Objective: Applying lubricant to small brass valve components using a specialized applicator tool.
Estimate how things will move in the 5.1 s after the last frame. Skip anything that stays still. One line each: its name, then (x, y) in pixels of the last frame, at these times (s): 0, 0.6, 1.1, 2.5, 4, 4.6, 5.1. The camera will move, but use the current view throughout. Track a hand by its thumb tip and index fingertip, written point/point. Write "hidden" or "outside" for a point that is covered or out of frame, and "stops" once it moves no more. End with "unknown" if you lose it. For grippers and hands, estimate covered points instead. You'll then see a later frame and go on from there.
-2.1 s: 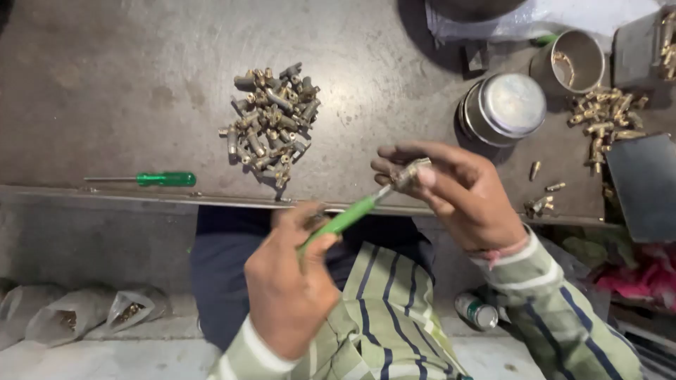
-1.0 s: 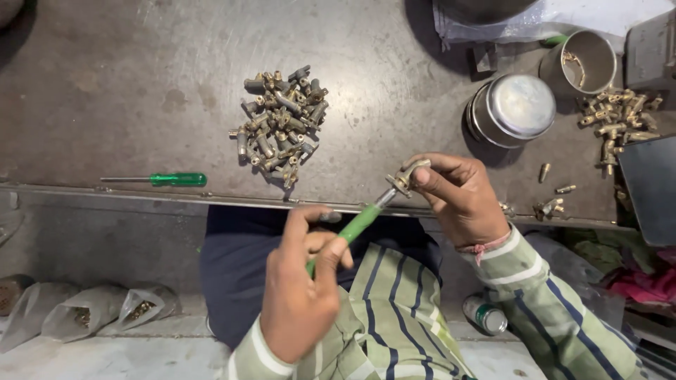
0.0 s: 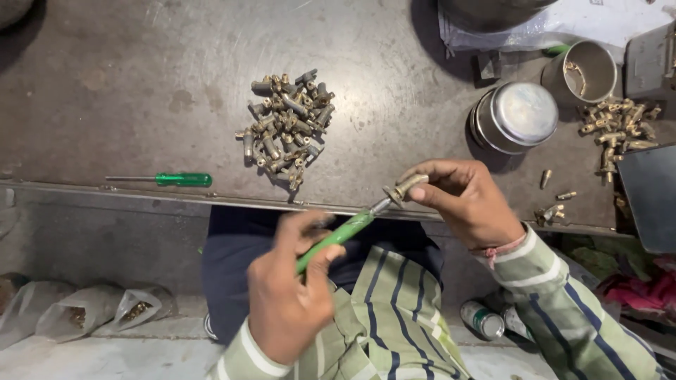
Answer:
green-handled applicator tool: (344, 232) (358, 246) (352, 247) (288, 238) (326, 243) (374, 236) (440, 275)
small brass valve: (406, 188) (450, 171) (420, 201) hidden hidden hidden hidden
small brass valve: hidden hidden hidden (354, 132) (355, 194) hidden hidden
left hand: (328, 243)/(323, 213) (346, 254)/(333, 216) (335, 254)/(322, 218) (279, 255)/(254, 228) (311, 254)/(300, 225) (383, 251)/(336, 193) (344, 239)/(355, 184)
right hand: (416, 192)/(405, 184) (464, 175)/(453, 156) (432, 213)/(415, 191) (339, 130)/(336, 122) (359, 200)/(353, 178) (384, 214)/(366, 193) (409, 230)/(387, 206)

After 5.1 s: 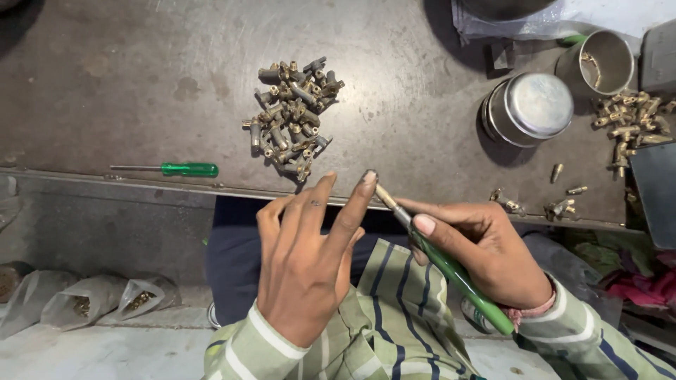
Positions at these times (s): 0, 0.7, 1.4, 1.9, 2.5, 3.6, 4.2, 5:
green-handled applicator tool: (452, 270) (448, 257) (372, 209) (349, 218) (358, 216) (355, 214) (362, 234) (340, 224)
small brass valve: hidden hidden (433, 160) (410, 171) (412, 168) (410, 174) (430, 180) hidden
left hand: (356, 233)/(370, 177) (355, 229)/(343, 166) (340, 235)/(352, 216) (314, 240)/(314, 204) (349, 233)/(336, 200) (332, 227)/(336, 209) (350, 243)/(339, 203) (327, 240)/(307, 208)
right hand: (421, 224)/(398, 200) (423, 207)/(394, 193) (461, 144)/(441, 136) (431, 171)/(415, 148) (430, 166)/(418, 154) (423, 170)/(409, 174) (440, 190)/(428, 174) outside

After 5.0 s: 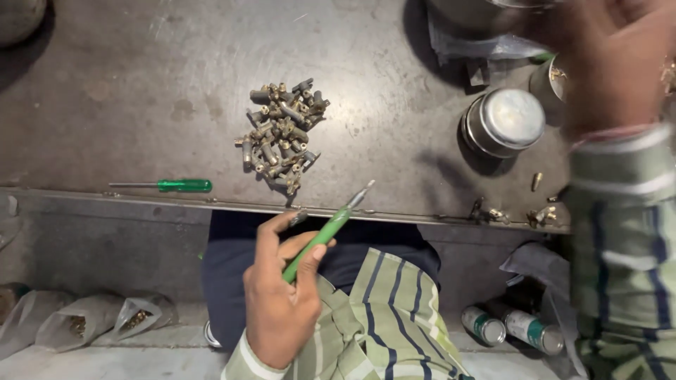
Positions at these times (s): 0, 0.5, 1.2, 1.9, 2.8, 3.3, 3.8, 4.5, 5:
green-handled applicator tool: (327, 231) (288, 234) (348, 215) (334, 244) (439, 273) (435, 264) (322, 215) (342, 220) (350, 236)
small brass valve: hidden (322, 110) (382, 181) (369, 190) (444, 237) (440, 227) (390, 181) (396, 183) (400, 182)
left hand: (315, 247)/(295, 216) (277, 250)/(256, 225) (324, 247)/(337, 205) (320, 260)/(306, 229) (311, 245)/(358, 193) (303, 217)/(347, 179) (303, 231)/(290, 212) (314, 242)/(320, 216) (326, 252)/(322, 229)
right hand: outside/(531, 3) (333, 108)/(336, 101) (383, 184)/(379, 179) (371, 186)/(360, 170) (403, 236)/(383, 213) (401, 222)/(378, 202) (403, 163)/(381, 157) (411, 172)/(397, 165) (409, 183)/(397, 170)

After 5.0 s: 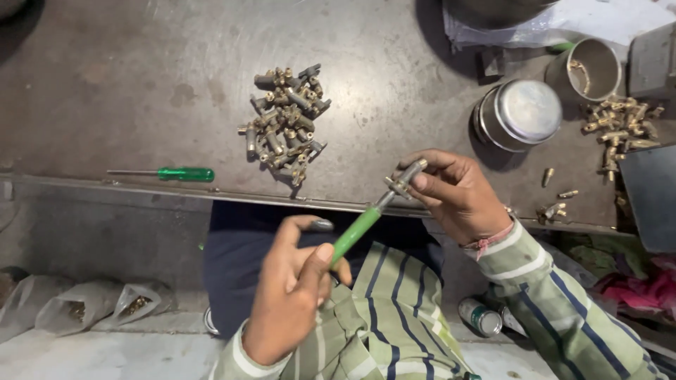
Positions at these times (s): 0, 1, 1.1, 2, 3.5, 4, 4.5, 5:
green-handled applicator tool: (353, 233) (353, 228) (352, 227) (361, 241) (335, 232) (319, 228) (284, 231) (355, 208)
small brass valve: (406, 178) (418, 177) (416, 181) (447, 162) (411, 179) hidden hidden hidden
small brass valve: hidden hidden hidden hidden hidden hidden (339, 151) (391, 156)
left hand: (328, 250)/(324, 225) (338, 238)/(327, 204) (332, 244)/(323, 214) (346, 254)/(337, 217) (322, 244)/(300, 207) (308, 243)/(285, 216) (274, 247)/(249, 224) (338, 221)/(325, 194)
right hand: (415, 180)/(403, 166) (430, 166)/(403, 157) (441, 158)/(410, 153) (464, 159)/(450, 143) (426, 182)/(412, 171) (447, 84)/(439, 88) (346, 159)/(348, 152) (395, 181)/(401, 171)

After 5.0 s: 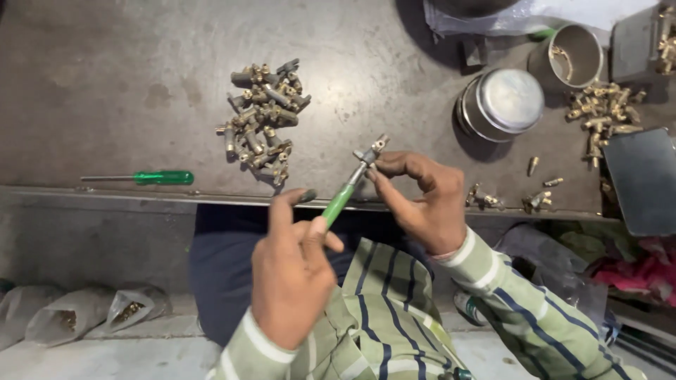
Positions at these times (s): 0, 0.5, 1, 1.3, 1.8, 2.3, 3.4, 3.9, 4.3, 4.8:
green-handled applicator tool: (336, 207) (293, 251) (323, 239) (347, 223) (433, 253) (437, 254) (344, 206) (314, 231) (301, 231) (309, 230)
small brass valve: (372, 152) (328, 195) (360, 185) hidden hidden hidden (401, 163) (384, 188) (373, 185) (390, 176)
left hand: (319, 221)/(305, 194) (289, 263)/(270, 237) (313, 249)/(301, 220) (344, 238)/(308, 195) (324, 227)/(333, 171) (309, 233)/(342, 171) (309, 241)/(331, 210) (291, 239)/(273, 205) (280, 241)/(260, 210) (289, 244)/(273, 210)
right hand: (376, 177)/(382, 167) (340, 220)/(343, 207) (363, 185)/(354, 163) (387, 195)/(367, 186) (403, 212)/(381, 186) (410, 206)/(376, 192) (426, 147)/(405, 137) (396, 170)/(381, 146) (391, 184)/(373, 171) (399, 170)/(379, 157)

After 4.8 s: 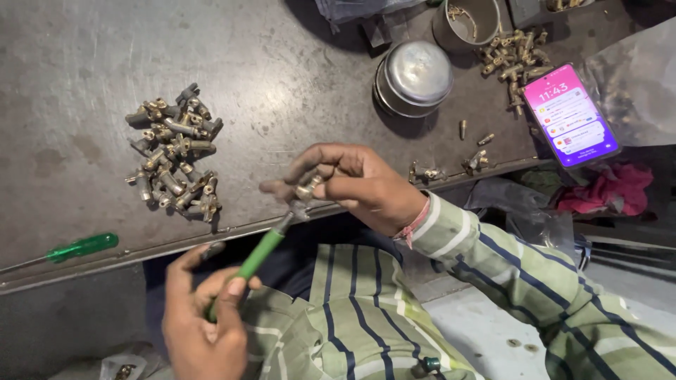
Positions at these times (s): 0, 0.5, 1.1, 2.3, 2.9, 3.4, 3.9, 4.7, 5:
green-handled applicator tool: (255, 260) (271, 266) (268, 252) (229, 245) (182, 299) (199, 282) (241, 257) (264, 263) (291, 258)
small brass valve: (304, 194) (302, 189) (315, 175) outside hidden hidden hidden hidden hidden
small brass valve: hidden hidden (193, 218) (193, 218) (187, 220) (239, 199) (275, 204) (273, 186) hidden
left hand: (236, 281)/(210, 251) (250, 287)/(241, 261) (259, 266)/(244, 239) (219, 272)/(178, 243) (180, 318)/(139, 308) (193, 301)/(155, 283) (229, 300)/(229, 252) (248, 283)/(225, 255) (280, 263)/(256, 221)
right hand: (309, 188)/(291, 176) (314, 186)/(300, 177) (328, 165)/(317, 158) outside (236, 221)/(216, 200) (276, 194)/(277, 184) (294, 205)/(278, 197) (300, 161)/(288, 145) (299, 226)/(278, 215)

